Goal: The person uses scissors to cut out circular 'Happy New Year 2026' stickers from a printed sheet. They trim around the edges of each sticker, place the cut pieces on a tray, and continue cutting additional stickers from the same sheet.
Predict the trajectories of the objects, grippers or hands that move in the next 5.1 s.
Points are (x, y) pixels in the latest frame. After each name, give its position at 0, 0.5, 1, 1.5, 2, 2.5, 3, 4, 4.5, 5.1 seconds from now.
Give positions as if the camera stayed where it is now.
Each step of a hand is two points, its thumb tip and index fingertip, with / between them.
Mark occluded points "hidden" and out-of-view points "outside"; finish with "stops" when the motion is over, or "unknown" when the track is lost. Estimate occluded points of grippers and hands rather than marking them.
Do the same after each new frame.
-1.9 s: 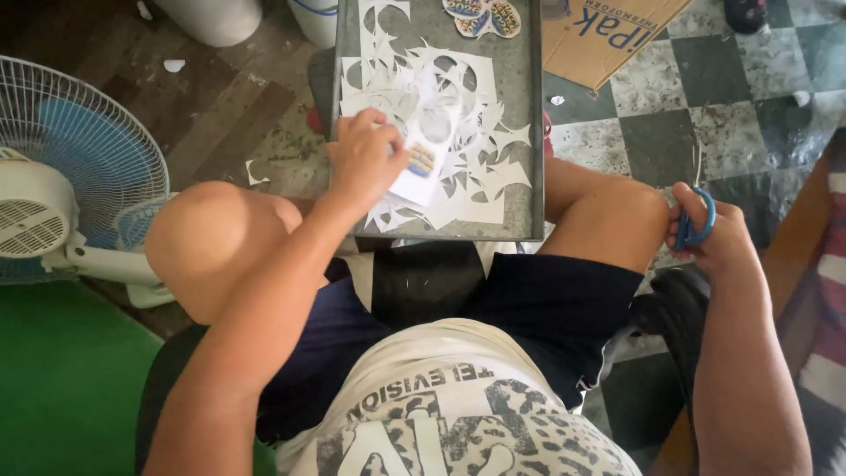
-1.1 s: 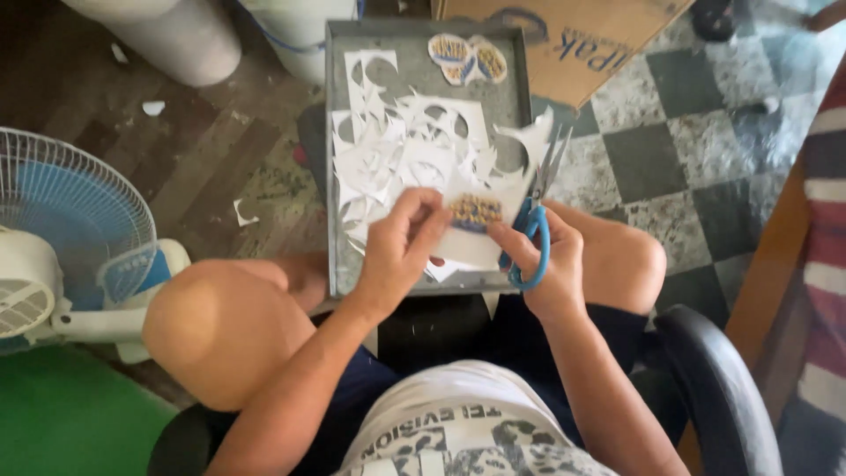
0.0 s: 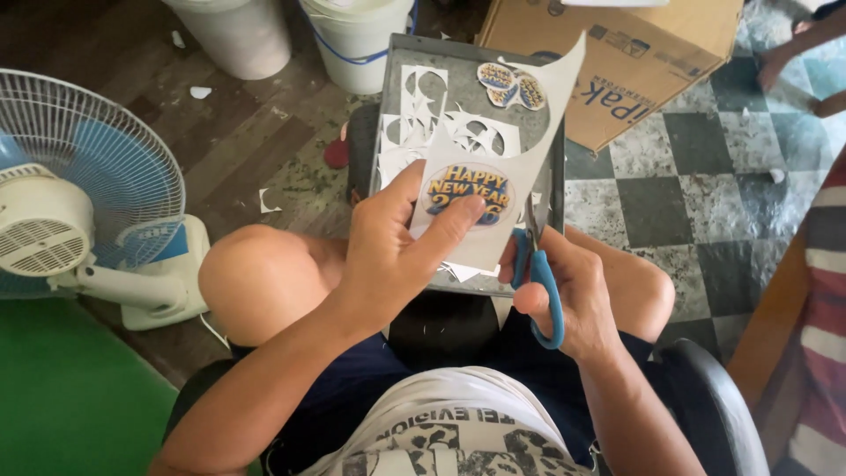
blue-handled scissors: (535, 251) (534, 266) (536, 267) (539, 274) (542, 272) (545, 273) (555, 278) (563, 278) (562, 268) (555, 263)
Happy New Year 2026 sticker sheet: (468, 196) (475, 210) (475, 212) (481, 219) (484, 224) (483, 229) (495, 247) (495, 255) (488, 243) (492, 251)
left hand: (473, 203)/(473, 187) (482, 217)/(483, 192) (484, 219)/(487, 200) (488, 226)/(496, 202) (487, 230)/(494, 208) (488, 234)/(496, 226) (499, 254)/(484, 262) (497, 262)/(464, 276) (493, 249)/(453, 267) (490, 258)/(485, 268)
right hand: (534, 293)/(508, 275) (525, 312)/(493, 245) (531, 316)/(503, 270) (538, 326)/(519, 296) (540, 330)/(524, 306) (542, 331)/(539, 313) (561, 347)/(532, 282) (568, 351)/(565, 312) (564, 328)/(580, 306) (564, 325)/(566, 289)

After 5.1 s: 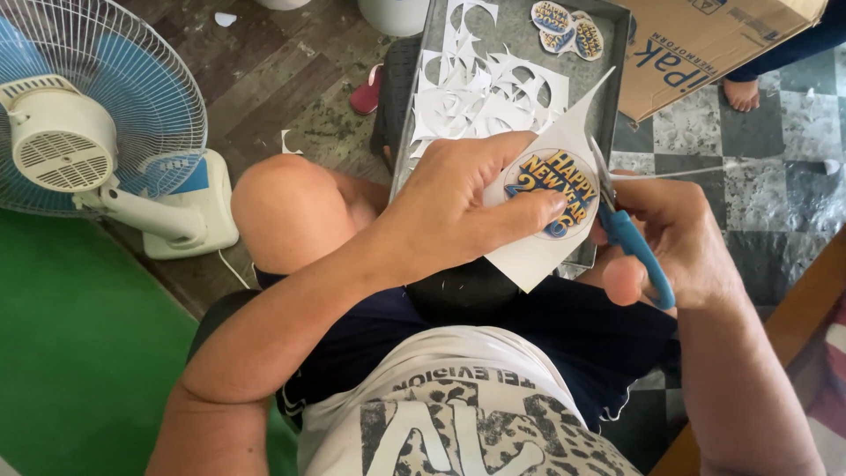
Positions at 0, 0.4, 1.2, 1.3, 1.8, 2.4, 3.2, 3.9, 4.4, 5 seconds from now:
blue-handled scissors: (616, 216) (619, 217) (620, 216) (619, 214) (614, 215) (621, 224) (605, 225) (612, 230) (615, 231) (531, 217)
Happy New Year 2026 sticker sheet: (553, 192) (554, 195) (554, 203) (551, 208) (552, 219) (546, 225) (579, 184) (575, 194) (567, 194) (500, 169)
left hand: (551, 199)/(541, 211) (553, 204)/(542, 211) (551, 209)/(530, 220) (551, 218)/(543, 228) (548, 229)/(531, 233) (548, 231)/(548, 235) (554, 186)/(532, 199) (556, 195)/(541, 202) (547, 192)/(515, 209) (491, 163)/(467, 171)
right hand: (625, 279)/(618, 248) (597, 274)/(622, 251) (641, 296)/(638, 266) (638, 292)/(622, 250) (620, 291)/(624, 247) (642, 295)/(644, 259) (596, 283)/(561, 252) (609, 295)/(577, 257) (618, 300)/(593, 279) (539, 223)/(524, 258)

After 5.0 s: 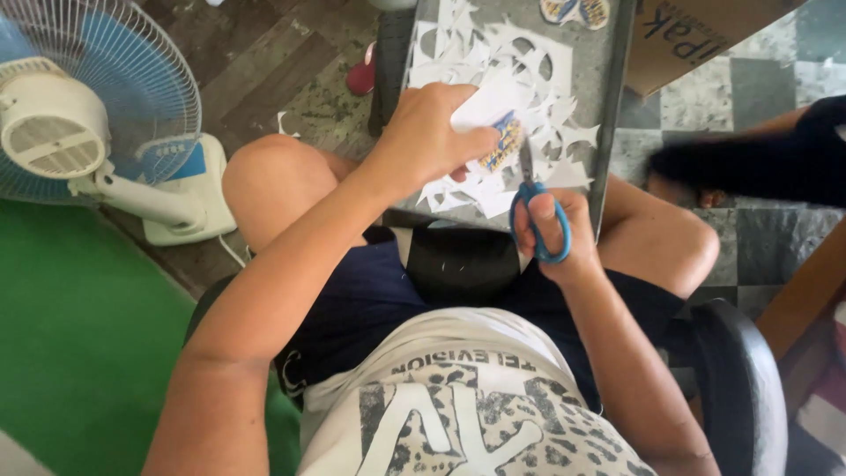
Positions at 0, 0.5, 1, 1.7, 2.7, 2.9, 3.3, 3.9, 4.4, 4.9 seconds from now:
blue-handled scissors: (531, 192) (574, 213) (671, 124) (628, 234) (618, 226) (646, 181) (708, 124) (585, 229) (581, 214) (571, 198)
Happy New Year 2026 sticker sheet: (498, 141) (549, 171) (551, 184) (563, 187) (559, 189) (561, 197) (564, 146) (541, 133) (536, 136) (530, 129)
left hand: (488, 135)/(463, 144) (539, 165)/(537, 162) (545, 177)/(545, 174) (548, 184)/(543, 181) (546, 181)/(525, 190) (542, 190)/(515, 204) (545, 148)/(556, 76) (586, 156)/(569, 172) (574, 154)/(549, 181) (566, 140)/(545, 165)
right hand: (539, 198)/(524, 236) (594, 148)/(506, 163) (615, 179)/(591, 164) (647, 319)/(566, 234) (620, 296)/(592, 264) (657, 236)/(596, 222) (613, 134)/(619, 137) (592, 294)/(534, 236) (582, 273)/(533, 224) (566, 259)/(526, 212)

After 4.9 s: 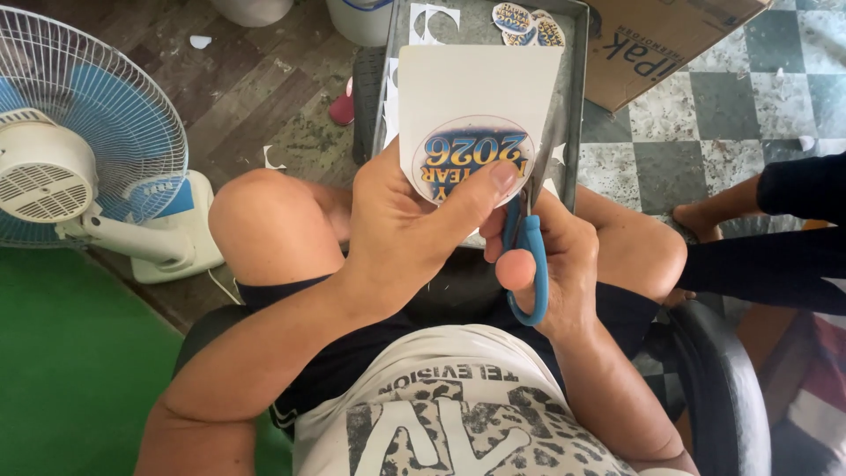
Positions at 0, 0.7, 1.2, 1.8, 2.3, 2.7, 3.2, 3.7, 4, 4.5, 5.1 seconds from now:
blue-handled scissors: (526, 218) (538, 225) (551, 219) (553, 223) (561, 228) (542, 238) (541, 236) (544, 242) (548, 243) stops
Happy New Year 2026 sticker sheet: (476, 161) (479, 164) (493, 178) (494, 180) (498, 186) (482, 200) (481, 199) (481, 204) (482, 205) (494, 220) (491, 225)
left hand: (507, 170)/(493, 192) (504, 175)/(473, 200) (518, 196)/(514, 204) (524, 197)/(522, 210) (519, 205)/(501, 216) (519, 194)/(515, 196) (518, 193)/(512, 199) (514, 203)/(500, 207) (513, 207)/(496, 210) (514, 209)/(483, 223) (510, 216)/(479, 229)
right hand: (521, 275)/(492, 232) (536, 279)/(517, 255) (539, 285)/(511, 210) (562, 289)/(531, 240) (570, 291)/(553, 261) (555, 302)/(526, 259) (555, 301)/(533, 268) (546, 313)/(553, 275) (550, 314)/(551, 277) (564, 306)/(547, 279) (563, 315)/(556, 283)

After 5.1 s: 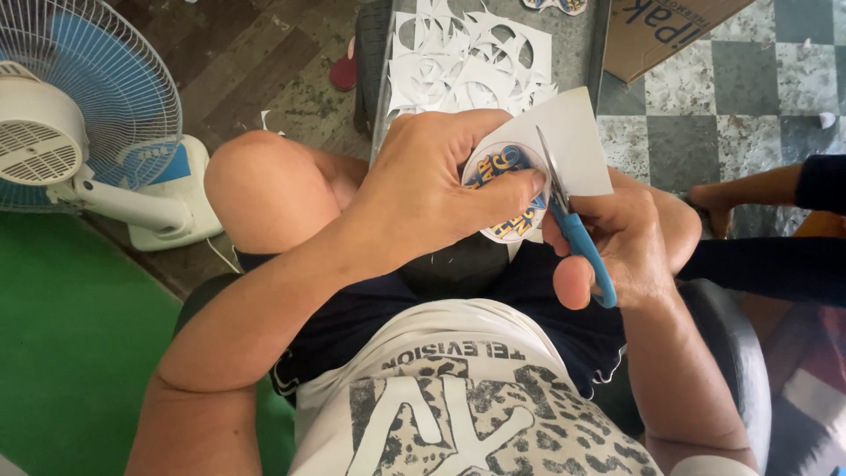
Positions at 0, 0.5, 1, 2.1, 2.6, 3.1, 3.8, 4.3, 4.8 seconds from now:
blue-handled scissors: (567, 217) (575, 222) (582, 224) (566, 217) (559, 228) (544, 258) (565, 228) (564, 226) (571, 233)
Happy New Year 2026 sticker sheet: (506, 189) (506, 196) (511, 187) (504, 192) (510, 186) (494, 166) (515, 201) (522, 209) (529, 213)
left hand: (528, 179)/(493, 193) (526, 189)/(485, 197) (534, 175)/(505, 187) (527, 169)/(491, 187) (528, 166)/(500, 181) (512, 145)/(477, 156) (539, 169)/(504, 196) (543, 175)/(502, 203) (553, 177)/(522, 215)
right hand: (582, 287)/(570, 255) (583, 293)/(578, 256) (597, 287)/(583, 263) (579, 275)/(562, 255) (568, 281)/(527, 257) (561, 305)/(507, 262) (594, 281)/(536, 264) (578, 293)/(557, 261) (602, 304)/(540, 255)

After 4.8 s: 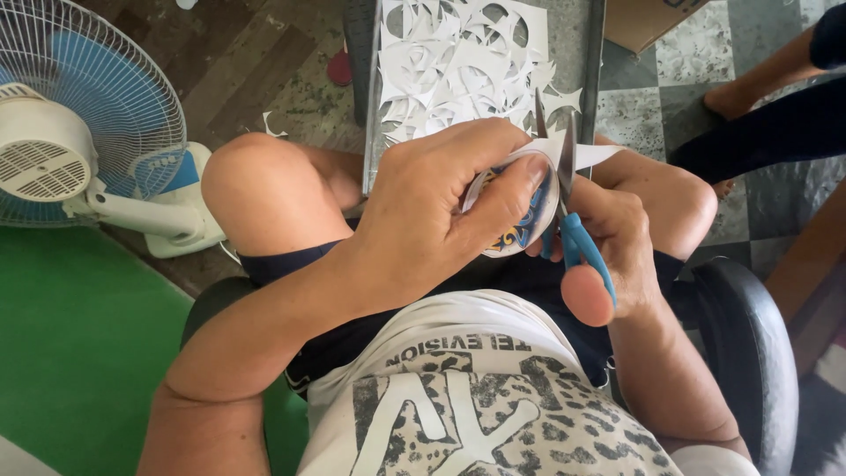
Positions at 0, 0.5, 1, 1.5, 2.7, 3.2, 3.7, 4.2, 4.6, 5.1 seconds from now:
blue-handled scissors: (564, 218) (564, 218) (561, 214) (550, 208) (553, 212) (553, 215) (555, 216) (551, 202) (559, 176) (657, 171)
Happy New Year 2026 sticker sheet: (513, 201) (511, 203) (511, 190) (497, 194) (499, 202) (495, 204) (494, 204) (485, 185) (484, 155) (502, 137)
left hand: (534, 162)/(507, 204) (531, 163)/(484, 201) (546, 172)/(547, 186) (531, 168)/(528, 192) (537, 173)/(528, 200) (530, 179)/(518, 208) (524, 187)/(510, 199) (518, 166)/(496, 187) (507, 138)/(520, 119) (510, 124)/(508, 106)
right hand: (596, 292)/(538, 243) (592, 299)/(556, 255) (595, 290)/(533, 244) (563, 281)/(531, 233) (568, 290)/(539, 239) (573, 295)/(551, 250) (570, 304)/(558, 247) (560, 267)/(565, 239) (584, 128)/(523, 188) (673, 152)/(623, 188)

